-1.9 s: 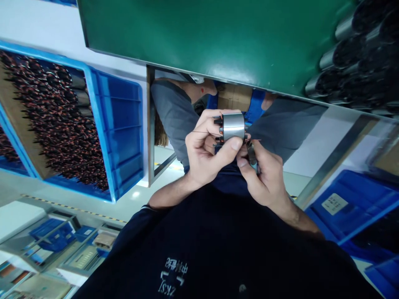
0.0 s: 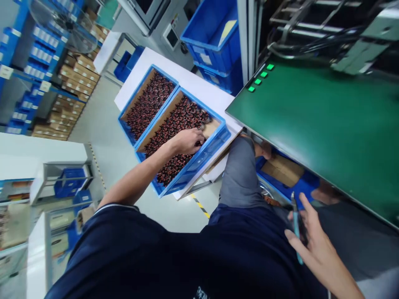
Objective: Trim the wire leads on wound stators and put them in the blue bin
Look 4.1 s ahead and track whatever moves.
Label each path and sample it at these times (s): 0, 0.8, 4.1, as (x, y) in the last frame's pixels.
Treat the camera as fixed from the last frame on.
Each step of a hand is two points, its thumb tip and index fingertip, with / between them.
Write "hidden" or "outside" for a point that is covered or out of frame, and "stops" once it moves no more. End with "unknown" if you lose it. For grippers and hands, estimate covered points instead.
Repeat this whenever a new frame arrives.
wire cutters with light blue handles: (297, 221) (380, 137) (381, 137)
left hand: (200, 146)/(202, 147) (266, 115)/(258, 114) (329, 132)/(307, 131)
right hand: (285, 228)/(301, 197) (348, 142)/(371, 128) unknown

